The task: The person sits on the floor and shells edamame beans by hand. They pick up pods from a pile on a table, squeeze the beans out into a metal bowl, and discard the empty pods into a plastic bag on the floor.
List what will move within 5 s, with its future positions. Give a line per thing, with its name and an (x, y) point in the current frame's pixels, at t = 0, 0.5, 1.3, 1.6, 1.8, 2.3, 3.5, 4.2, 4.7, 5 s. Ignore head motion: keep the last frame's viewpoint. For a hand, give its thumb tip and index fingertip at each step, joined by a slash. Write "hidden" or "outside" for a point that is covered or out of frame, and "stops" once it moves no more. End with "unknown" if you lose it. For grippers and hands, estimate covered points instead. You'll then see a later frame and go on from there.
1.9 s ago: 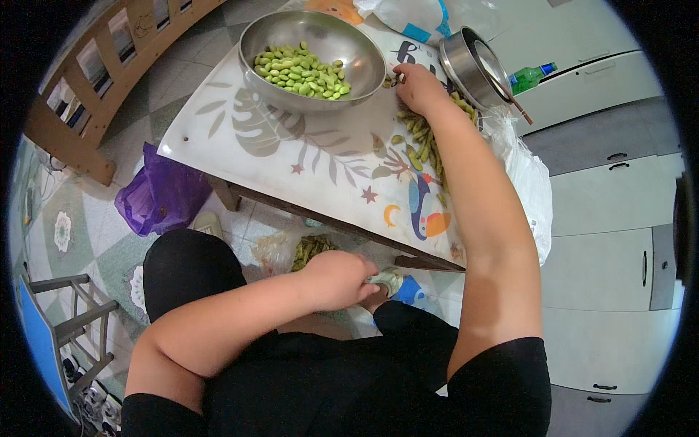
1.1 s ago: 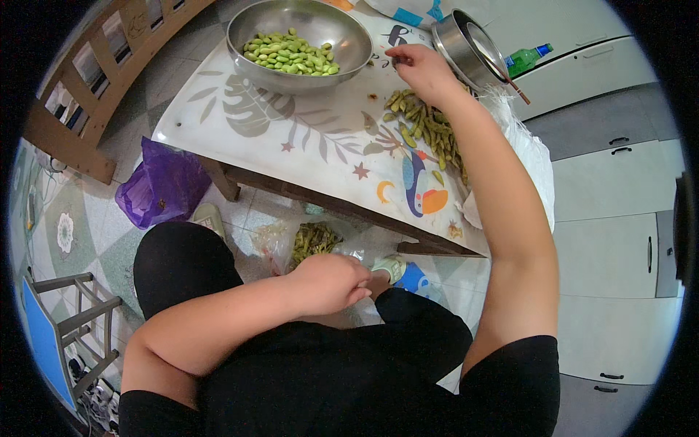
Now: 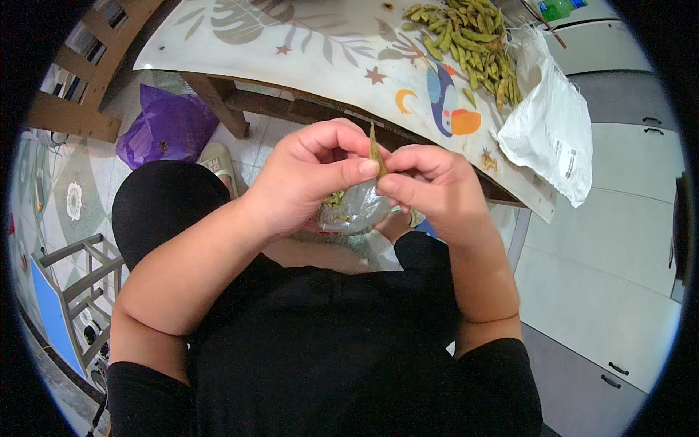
green edamame pod: (376, 155) (379, 177) (386, 157) (381, 159) (379, 158) hidden hidden hidden hidden hidden
small edamame pod: (431, 47) (431, 47) (431, 47) (431, 47) (431, 47) (431, 47) (431, 47) (429, 46) (384, 177) hidden
handful of shelled green beans: hidden hidden (361, 166) (341, 171) (329, 161) (301, 140) (293, 163) (317, 169) hidden hidden
left hand: (374, 166)/(376, 160) (371, 174)/(370, 178) (360, 152)/(372, 152) (370, 169)/(367, 166) (362, 163)/(364, 165) (307, 113)/(322, 120) (301, 131)/(313, 137) (333, 139)/(343, 147) (335, 130)/(343, 139) (320, 131)/(328, 140)
right hand: (383, 184)/(379, 172) (382, 187)/(371, 198) (385, 174)/(388, 170) (382, 177)/(377, 178) (379, 173)/(374, 174) (372, 182)/(378, 171) (381, 135)/(389, 124) (440, 53)/(444, 50) (402, 182)/(400, 177) (418, 71)/(420, 68)

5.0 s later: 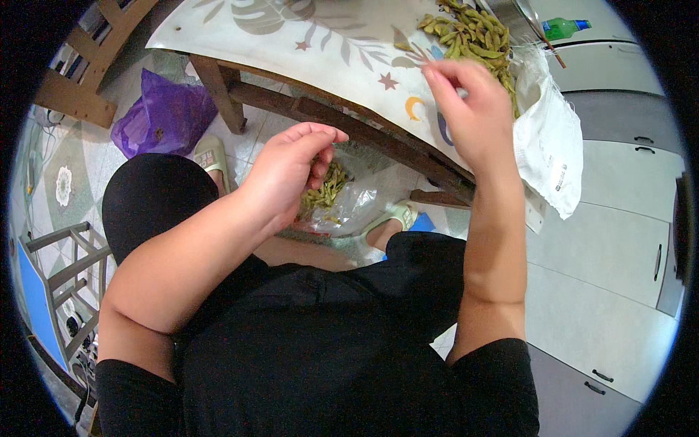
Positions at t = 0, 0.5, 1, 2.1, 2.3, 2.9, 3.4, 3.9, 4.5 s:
small edamame pod: (403, 46) (365, 162) hidden hidden hidden hidden hidden hidden hidden
green edamame pod: hidden hidden hidden (385, 186) (392, 199) (372, 186) (370, 177) (377, 183) (389, 168)
handful of shelled green beans: hidden hidden hidden hidden hidden hidden hidden (361, 197) (318, 161)
left hand: (330, 130)/(337, 140) (325, 127)/(335, 136) (335, 128)/(343, 137) (379, 178)/(380, 177) (384, 183)/(387, 182) (368, 174)/(372, 175) (367, 173)/(375, 171) (369, 176)/(375, 179) (329, 142)/(339, 139)
right hand: (431, 82)/(432, 79) (411, 150)/(412, 145) (430, 47)/(419, 30) (390, 191)/(379, 193) (400, 188)/(390, 198) (379, 181)/(375, 185) (376, 173)/(378, 168) (384, 172)/(387, 164) (396, 166)/(393, 161)

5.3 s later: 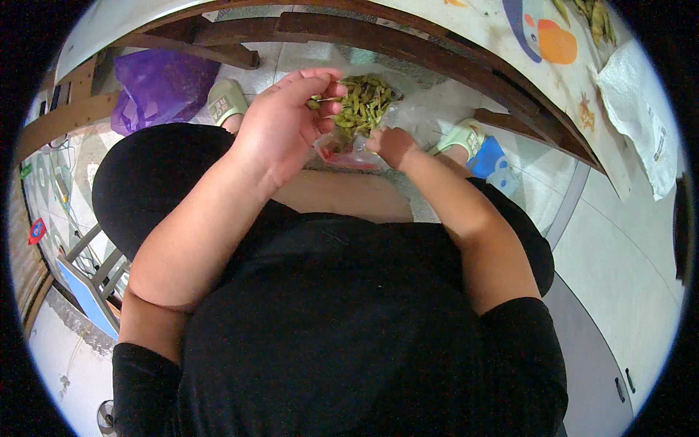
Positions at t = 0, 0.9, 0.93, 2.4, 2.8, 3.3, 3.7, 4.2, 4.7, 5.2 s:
green edamame pod: hidden hidden hidden outside (456, 58) (427, 121) (424, 154) (382, 158) (390, 162) (384, 138)
clear plastic bag of empty pods: (366, 120) (369, 120) (371, 120) (368, 192) stops
left hand: (320, 78)/(335, 76) (320, 82)/(336, 81) (320, 82)/(336, 81) (368, 102)/(383, 102) unknown
right hand: (382, 149)/(379, 148) (385, 127)/(384, 127) (386, 122)/(384, 122) outside (481, 94)/(499, 72) (444, 130)/(451, 107) (433, 137)/(421, 134) (392, 156)/(383, 144) (391, 154)/(391, 161) (391, 125)/(382, 140)

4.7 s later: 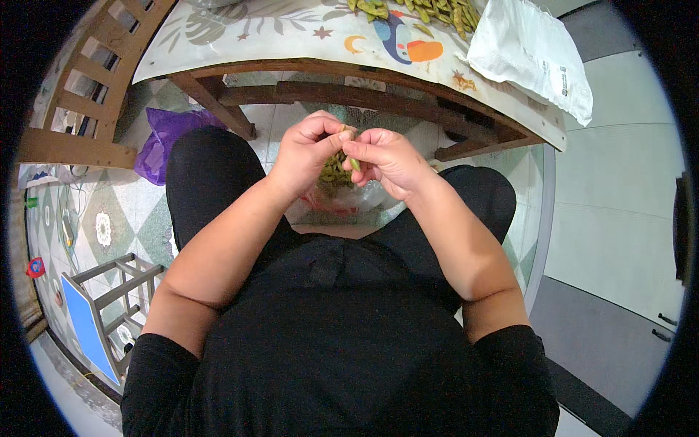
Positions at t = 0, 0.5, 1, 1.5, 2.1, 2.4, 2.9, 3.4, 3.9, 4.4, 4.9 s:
green edamame pod: (351, 151) (344, 135) (333, 134) (340, 125) (335, 120) (339, 122) (339, 129) (324, 115) (327, 116) (326, 120) (320, 117)
handful of shelled green beans: hidden hidden hidden (338, 148) (332, 144) (329, 142) (324, 140) (325, 142) (325, 143) (325, 144) (320, 140)
left hand: (346, 137)/(347, 138) (328, 121)/(341, 126) (330, 122)/(339, 123) (334, 120)/(346, 120) (326, 118)/(332, 123) (331, 121)/(338, 123) (331, 127)/(339, 123) (324, 115)/(327, 118) (328, 122)/(329, 126) (327, 123)/(334, 123) (322, 121)/(328, 124)
right hand: (349, 141)/(352, 151) (347, 126)/(344, 139) (343, 134)/(344, 135) (348, 126)/(350, 127) (344, 123)/(344, 127) (346, 122)/(349, 126) (341, 131)/(348, 126) (342, 121)/(341, 126) (345, 124)/(342, 130) (343, 121)/(341, 126) (336, 128)/(339, 139)

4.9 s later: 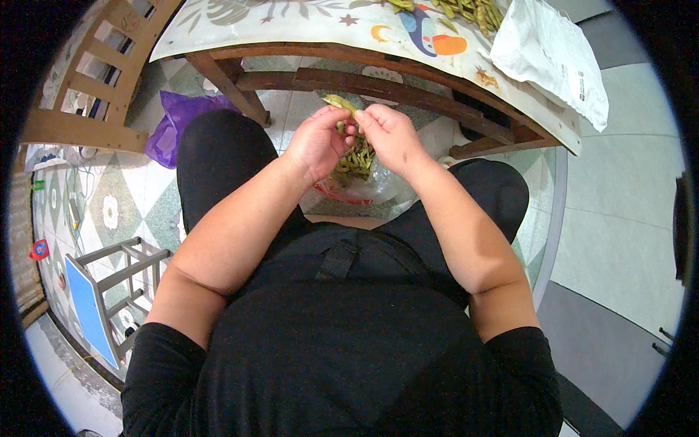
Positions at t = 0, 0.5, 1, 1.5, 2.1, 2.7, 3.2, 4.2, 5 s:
green edamame pod: (342, 105) (344, 113) (346, 119) (357, 118) (364, 112) hidden hidden hidden hidden
green edamame pod: hidden hidden hidden hidden hidden (397, 1) (397, 2) (377, 124) (365, 133)
left hand: (343, 109)/(349, 113) (343, 117)/(351, 118) (346, 119)/(358, 123) (357, 123)/(365, 121) (358, 122)/(368, 119) (361, 127)/(363, 129) (369, 134)/(362, 136) (376, 146)/(375, 144) (363, 120)/(361, 120)
right hand: (358, 117)/(360, 128) (350, 130)/(367, 133) (355, 139)/(366, 143) (370, 132)/(374, 137) (373, 122)/(382, 135) (383, 104)/(398, 119) (413, 9)/(418, 2) (387, 110)/(386, 106) (366, 129)/(364, 140)

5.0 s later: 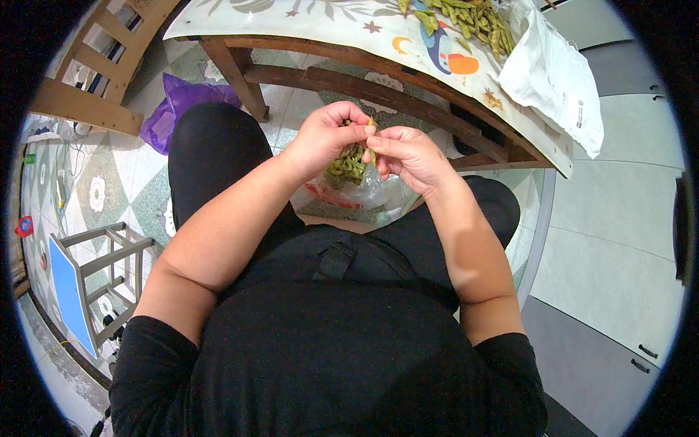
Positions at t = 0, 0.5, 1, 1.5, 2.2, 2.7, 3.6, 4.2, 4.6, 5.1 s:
green edamame pod: (371, 140) (372, 151) (377, 149) (376, 143) (370, 141) (369, 134) (366, 132) (373, 121) (370, 122) (368, 126)
left hand: (372, 127)/(369, 126) (373, 130)/(368, 135) (373, 129)/(375, 134) (368, 129)/(371, 126) (362, 124)/(366, 125) (365, 131)/(362, 128) (360, 117)/(362, 122) (362, 115)/(368, 117) (364, 120)/(364, 122) (360, 123)/(361, 125)
right hand: (374, 136)/(369, 146) (373, 141)/(367, 151) (380, 137)/(368, 148) (379, 136)/(381, 145) (373, 136)/(367, 142) (372, 135)/(373, 131) (369, 132)/(368, 136) (376, 123)/(376, 128) (378, 122)/(376, 124) (375, 129)/(375, 134)

